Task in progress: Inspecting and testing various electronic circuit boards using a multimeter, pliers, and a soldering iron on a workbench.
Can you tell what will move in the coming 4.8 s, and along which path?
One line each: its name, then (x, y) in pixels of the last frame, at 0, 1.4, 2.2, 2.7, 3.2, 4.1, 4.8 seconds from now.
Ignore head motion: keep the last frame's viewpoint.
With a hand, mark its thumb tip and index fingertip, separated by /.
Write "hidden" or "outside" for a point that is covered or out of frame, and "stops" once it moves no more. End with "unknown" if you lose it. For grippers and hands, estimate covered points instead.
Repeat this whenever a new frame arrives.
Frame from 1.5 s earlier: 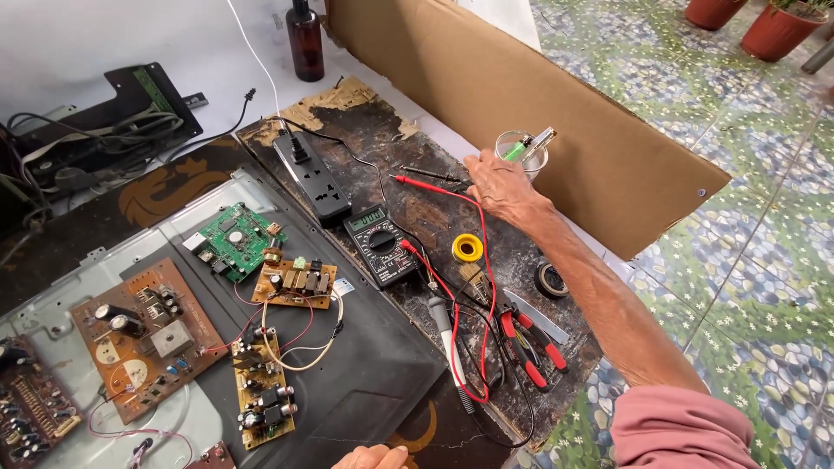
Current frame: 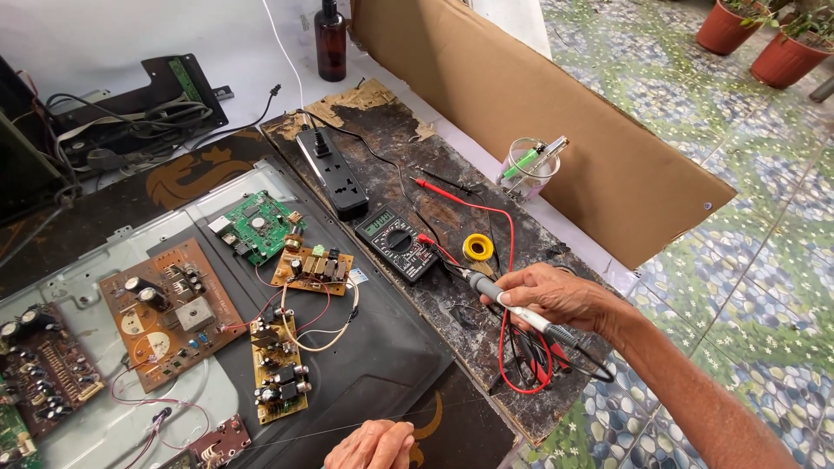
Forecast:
grey and white soldering iron: (495, 293) (829, 119) hidden hidden outside outside outside
left hand: (405, 426)/(408, 429) (401, 431)/(403, 424) (504, 342)/(478, 302) (489, 332)/(479, 336) (474, 327)/(477, 321) (473, 288)/(474, 270) (400, 272)/(436, 233)
right hand: (498, 302)/(482, 306) outside unknown

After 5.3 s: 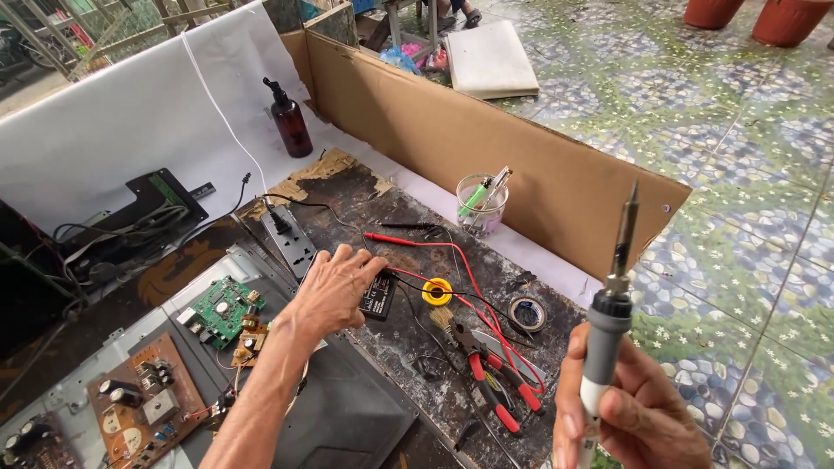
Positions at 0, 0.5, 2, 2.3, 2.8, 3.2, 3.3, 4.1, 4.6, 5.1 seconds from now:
grey and white soldering iron: (605, 339) (627, 367) (292, 264) (296, 265) (286, 257) (288, 257) (282, 259) (290, 255) stops
black digital multimeter: (366, 292) (395, 292) (402, 303) stops
small orange circuit board with knob: (250, 343) (250, 343) (250, 343) (250, 343) (250, 343) (250, 343) (250, 343) (244, 363) (252, 364) (252, 364)
left hand: (359, 319)/(382, 262) (422, 284)/(436, 274) (433, 432)/(436, 415) (442, 443)/(441, 415) (423, 445)/(432, 422) (440, 432)/(443, 417) (443, 435)/(445, 417) (433, 441)/(435, 425) (413, 422)/(436, 412) (416, 428)/(447, 413)
right hand: (604, 400)/(569, 353) (625, 446)/(596, 403) (296, 278)/(298, 244) (299, 269)/(303, 260) (301, 258)/(293, 251) (307, 262)/(295, 241) (300, 260)/(287, 242) (243, 381)/(226, 354) (406, 293)/(398, 273) (377, 281)/(361, 289)

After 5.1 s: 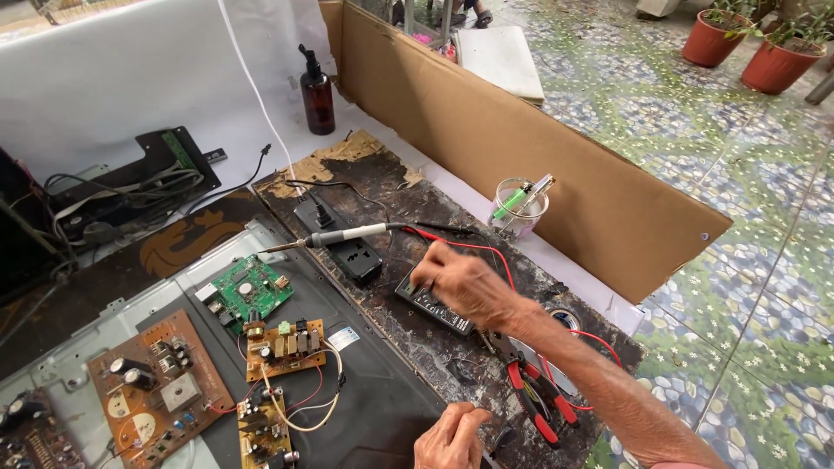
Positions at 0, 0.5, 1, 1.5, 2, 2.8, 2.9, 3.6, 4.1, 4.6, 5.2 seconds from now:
black digital multimeter: (437, 302) (437, 302) (437, 302) (437, 302) (437, 302) (437, 302) (438, 297) (409, 311) stops
red and black test probes with leads: (427, 233) (427, 233) (422, 231) (450, 206) (418, 292) (447, 288) (439, 302) (397, 314) (402, 369) (412, 360) (394, 366)
roll of black tape: (563, 320) (563, 320) (563, 320) (563, 320) (563, 320) (563, 320) (563, 320) (563, 320) (563, 320) (563, 323) (554, 272)
left hand: (453, 430)/(489, 418) (449, 430)/(489, 423) (448, 445)/(487, 425) (455, 427)/(486, 422) (458, 430)/(487, 419) (463, 421)/(489, 418) (466, 422)/(489, 419) (450, 413)/(467, 400) (448, 407)/(440, 371) (452, 413)/(471, 390) (454, 413)/(469, 394)
right hand: (433, 276)/(417, 283) (456, 249)/(444, 260) (441, 243)/(441, 228) (477, 220)/(476, 222) (443, 329)/(447, 295) (460, 315)/(482, 296) (448, 340)/(475, 303) (414, 327)/(432, 313) (441, 397)/(419, 366) (567, 340)/(554, 305) (550, 301)/(546, 254)

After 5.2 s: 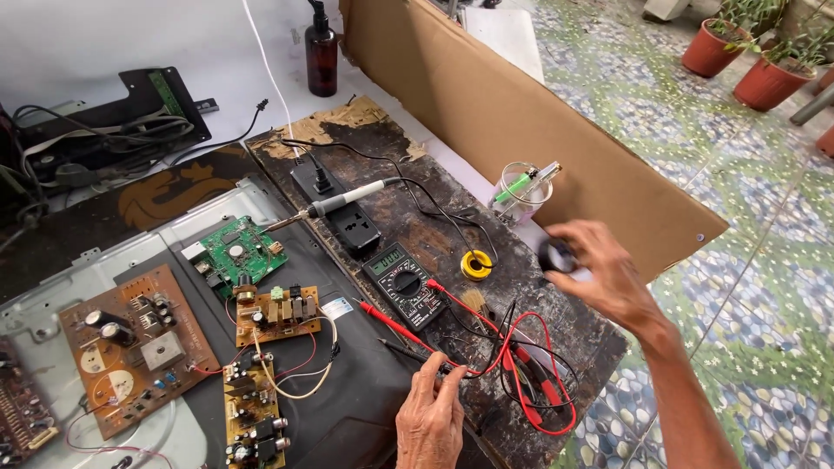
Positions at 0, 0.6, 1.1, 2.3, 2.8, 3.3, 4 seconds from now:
black digital multimeter: (405, 285) (405, 285) (421, 266) (406, 280) stops
roll of black tape: (558, 255) (413, 242) hidden hidden hidden hidden hidden
left hand: (444, 387)/(461, 368) (439, 399)/(462, 372) (443, 397)/(462, 375) (446, 405)/(461, 376) (446, 397)/(464, 373) (455, 394)/(463, 384) (481, 404)/(469, 356)
right hand: (550, 283)/(551, 236) (389, 270)/(407, 238) (399, 273)/(424, 221) (382, 291)/(407, 241) (450, 279)/(450, 235) (550, 367)/(554, 362) (503, 405)/(502, 391)

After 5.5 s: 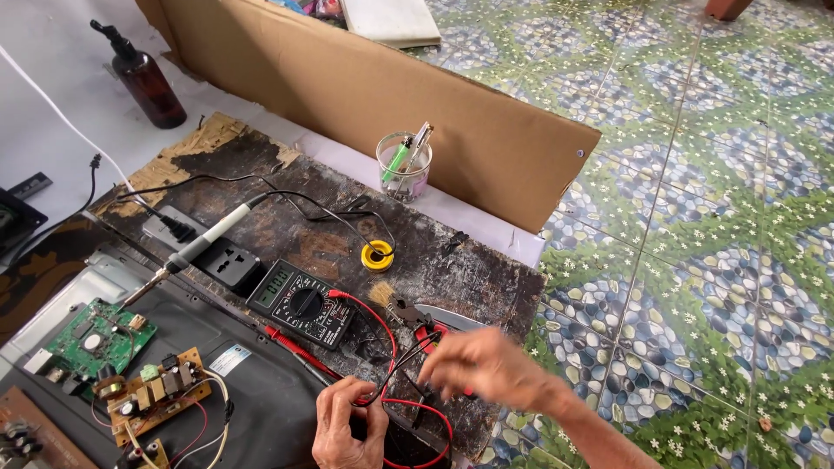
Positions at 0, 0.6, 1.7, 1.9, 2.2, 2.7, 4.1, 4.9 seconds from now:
red and black test probes with leads: (298, 353) (293, 356) (286, 357) (286, 356) (284, 360) (279, 361) (298, 351) (296, 355)
red-handled pliers: (430, 335) (434, 337) (457, 284) (459, 284) (454, 287) (446, 294) (466, 297) (466, 297)
small paintbrush: (394, 302) (387, 315) hidden hidden hidden hidden (416, 277) (416, 277)
clear-handled tester screwdriver: (418, 145) (418, 145) (418, 145) (418, 145) (418, 145) (418, 145) (416, 135) (453, 292)
left hand: (368, 404)/(377, 389) (348, 402)/(353, 382) (356, 405)/(359, 383) (359, 404)/(363, 382) (362, 408)/(363, 384) (366, 399)/(365, 379) (374, 398)/(372, 377) (366, 400)/(367, 381)
right hand: (431, 380)/(422, 382) (437, 342)/(427, 303) (369, 259)/(370, 218) (358, 255)/(358, 217) (364, 267)/(357, 220) (369, 270)/(358, 230) (420, 119)/(419, 115) (478, 301)/(488, 297)

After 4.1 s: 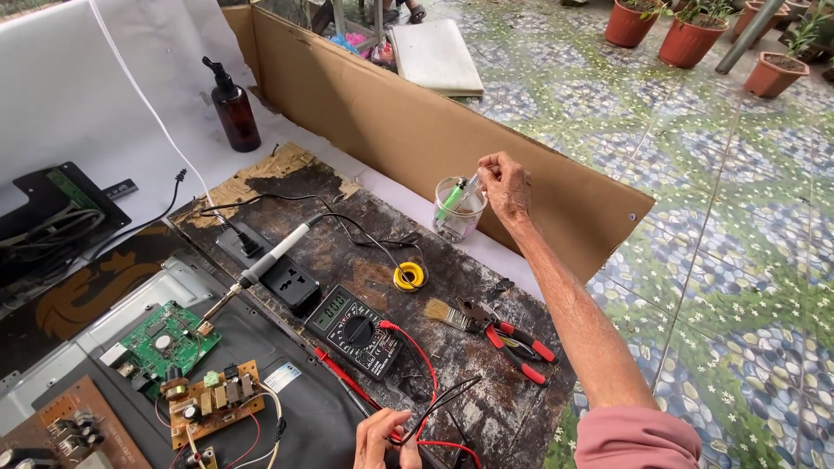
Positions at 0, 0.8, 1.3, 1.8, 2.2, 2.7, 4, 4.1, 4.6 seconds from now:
red-handled pliers: (509, 344) (509, 344) (505, 338) (509, 331) (520, 304) (506, 309) (510, 317) stops
clear-handled tester screwdriver: (474, 184) (504, 339) (495, 353) (488, 364) stops
right hand: (480, 169)/(479, 166) (528, 351)/(539, 349) (499, 358)/(510, 323) (504, 341)/(507, 318) (517, 316)/(522, 294) (494, 317)/(500, 296) (465, 197)/(454, 199) (460, 195)/(450, 200) (451, 203)/(461, 204)

